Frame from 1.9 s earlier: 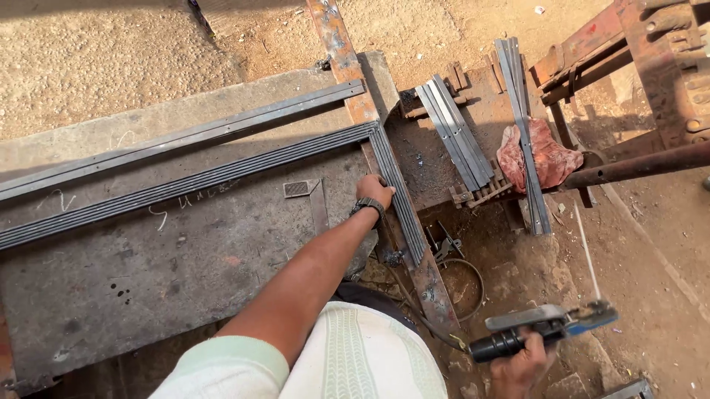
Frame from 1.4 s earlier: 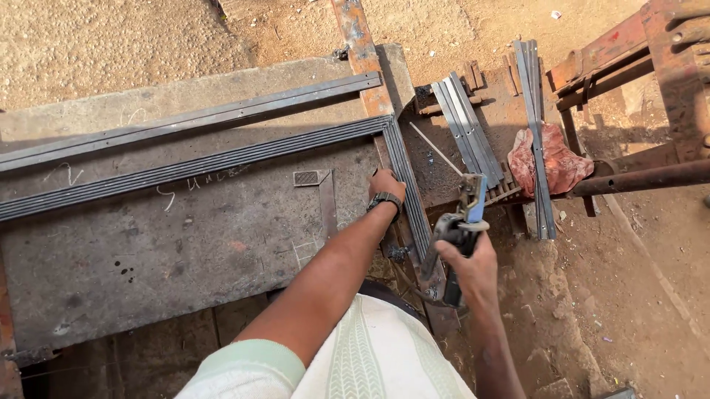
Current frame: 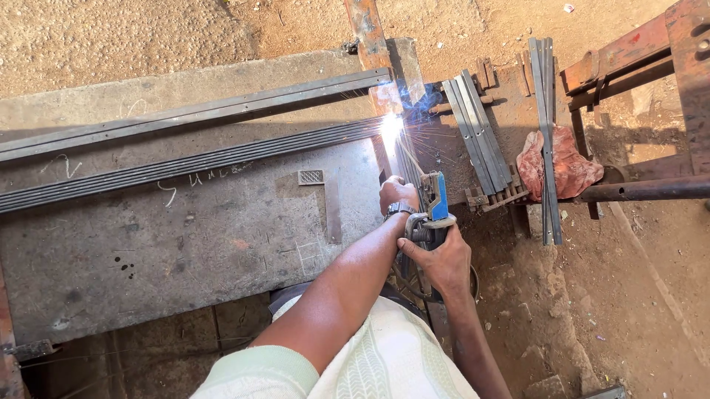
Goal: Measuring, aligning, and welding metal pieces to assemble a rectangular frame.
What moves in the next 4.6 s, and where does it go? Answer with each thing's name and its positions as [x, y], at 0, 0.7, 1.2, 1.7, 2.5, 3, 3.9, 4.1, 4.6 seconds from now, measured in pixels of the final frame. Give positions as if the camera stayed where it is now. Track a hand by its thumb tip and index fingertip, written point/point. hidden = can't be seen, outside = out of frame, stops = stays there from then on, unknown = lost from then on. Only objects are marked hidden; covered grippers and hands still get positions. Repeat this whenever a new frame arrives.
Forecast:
blue and black welding electrode holder: [437, 216] [439, 214] [441, 214] [505, 242] [470, 293] [468, 296] [462, 299] stops
left hand: [407, 185]/[404, 183] [408, 186]/[403, 184] [408, 186]/[404, 182] [409, 185]/[401, 182] [415, 186]/[404, 184] [416, 187]/[406, 186] [411, 186]/[400, 186] [409, 187]/[399, 187] [348, 150]/[342, 137]
right hand: [400, 244]/[434, 225] [401, 242]/[433, 226] [401, 242]/[433, 227] [460, 243]/[489, 232] [466, 283]/[466, 285] [458, 282]/[457, 281] [452, 291]/[450, 281] [455, 293]/[450, 284] [459, 285]/[456, 287]

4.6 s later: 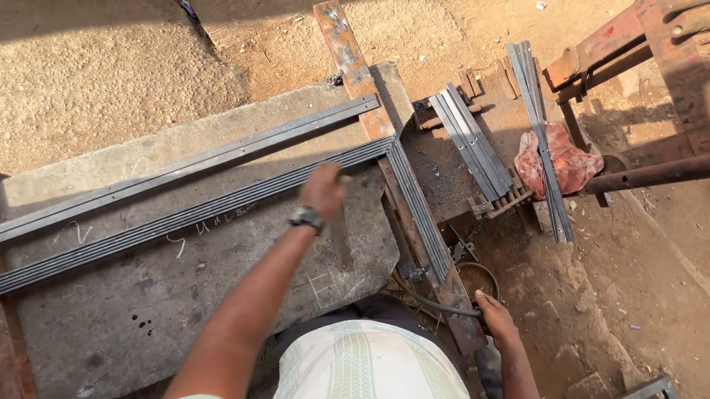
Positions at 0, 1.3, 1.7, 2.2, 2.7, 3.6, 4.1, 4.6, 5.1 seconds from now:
blue and black welding electrode holder: [484, 318] [489, 301] stops
long flat steel strip: [197, 168] [196, 219] [194, 221] [195, 220] [200, 217] [225, 217] [217, 216] stops
short flat steel strip: [460, 150] [460, 150] [460, 150] [460, 150] [460, 150] [461, 137] [463, 159] [416, 208] [415, 209]
left hand: [348, 179]/[340, 167] [171, 230]/[174, 225] [161, 233]/[170, 229] [174, 234]/[175, 232] [188, 228]/[179, 230] [287, 198]/[270, 173] [284, 199]/[271, 179] [285, 199]/[268, 178] [321, 201]/[295, 175]
right hand: [479, 294]/[476, 295] [486, 267]/[513, 255] [482, 270]/[509, 257] [484, 270]/[512, 259] [482, 255]/[510, 240] [483, 175]/[491, 165] [480, 184]/[479, 182] [434, 255]/[436, 244] [425, 255]/[426, 241]

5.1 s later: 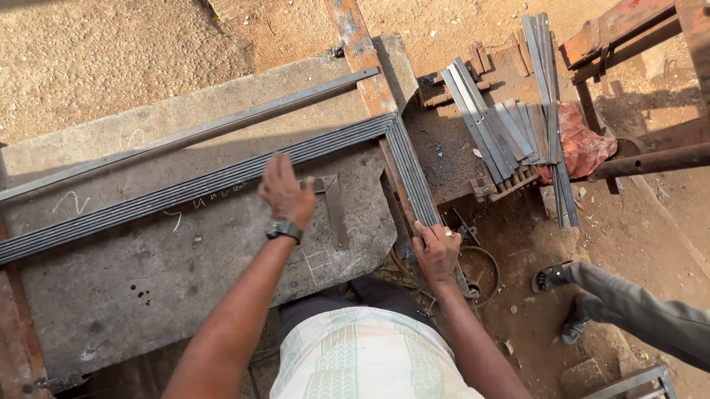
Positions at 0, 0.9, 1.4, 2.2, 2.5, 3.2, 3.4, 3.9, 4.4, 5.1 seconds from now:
blue and black welding electrode holder: [473, 292] [472, 287] [534, 257] [505, 253] [455, 230] [430, 219] [429, 219] [428, 219] [429, 219] [442, 216]
left hand: [312, 180]/[285, 153] [407, 183]/[397, 180] [410, 180]/[403, 181] [410, 184]/[401, 184] stops
right hand: [416, 238]/[418, 224] [451, 260]/[447, 269] [506, 264]/[512, 263] [497, 271]/[507, 242] [423, 264]/[460, 235] [406, 255]/[440, 222] [406, 256]/[439, 221] [404, 255]/[440, 219] [405, 255]/[441, 218] [412, 250]/[443, 220]

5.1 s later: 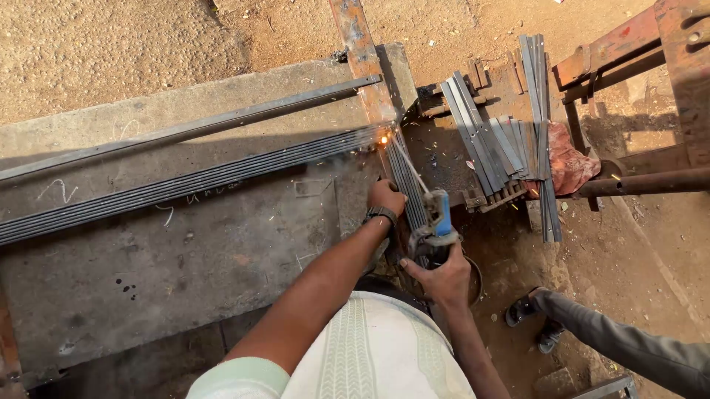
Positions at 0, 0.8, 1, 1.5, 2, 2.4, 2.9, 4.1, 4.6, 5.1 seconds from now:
blue and black welding electrode holder: [440, 231] [498, 285] [457, 284] [459, 272] [462, 283] [454, 290] stops
long flat steel strip: [192, 126] [192, 126] [192, 126] [192, 126] [192, 126] [193, 145] [190, 143] [189, 213] [183, 211] [179, 208]
left hand: [403, 195]/[396, 197] [406, 196]/[396, 194] [405, 197]/[395, 194] [405, 197]/[397, 195] [408, 198]/[399, 195] [207, 151]/[185, 121] [150, 151]/[146, 149] [143, 197]/[132, 197] [227, 204]/[216, 159] [209, 188]/[217, 155]
right hand: [405, 261]/[438, 233] [484, 280]/[488, 281] [449, 271]/[446, 274] [457, 269]/[450, 271] [458, 275]/[450, 271] [475, 284]/[481, 289] [458, 221]/[480, 209] [332, 163]/[331, 169] [317, 216]/[339, 202] [339, 223]/[350, 215]

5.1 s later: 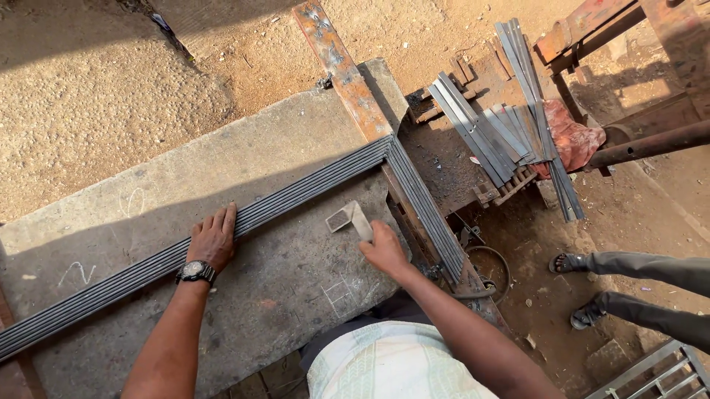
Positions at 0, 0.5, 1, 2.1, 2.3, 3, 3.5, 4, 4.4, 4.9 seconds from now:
short flat steel strip: [465, 136] [465, 136] [465, 136] [465, 136] [465, 136] [467, 130] [469, 129] [472, 170] [432, 212] [423, 222]
L-shaped metal square tool: [357, 218] [416, 154] [415, 149] [394, 243] [366, 251] [358, 246] stops
left hand: [230, 236]/[232, 203] [232, 245]/[234, 205] [232, 241]/[235, 206] [229, 231]/[232, 210] [231, 232]/[231, 211] [227, 221]/[229, 210] [228, 225]/[228, 213] [230, 230]/[228, 211] [224, 224]/[225, 208] [226, 224]/[227, 208]
right hand: [365, 244]/[373, 234] [412, 179]/[432, 148] [408, 174]/[426, 142] [397, 263]/[402, 231] [372, 274]/[374, 241] [481, 167]/[489, 158] [490, 160]/[499, 151] [480, 222]/[476, 224] [448, 247]/[447, 245] [439, 253]/[443, 243]

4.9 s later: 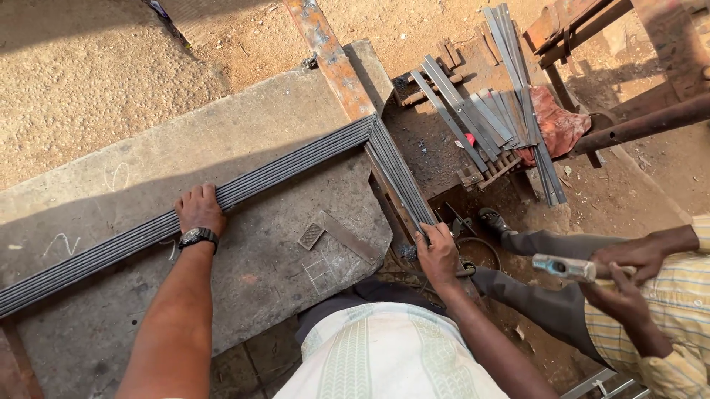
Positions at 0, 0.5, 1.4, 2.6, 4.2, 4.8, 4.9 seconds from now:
left hand: [210, 204]/[212, 189] [212, 207]/[212, 187] [214, 208]/[212, 187] [401, 178]/[339, 149] [395, 172]/[335, 141] stops
right hand: [418, 234]/[422, 224] [421, 227]/[422, 214] [411, 235]/[412, 219] [415, 228]/[418, 214] [398, 393]/[405, 394] [410, 364]/[419, 360] [427, 341]/[439, 334]

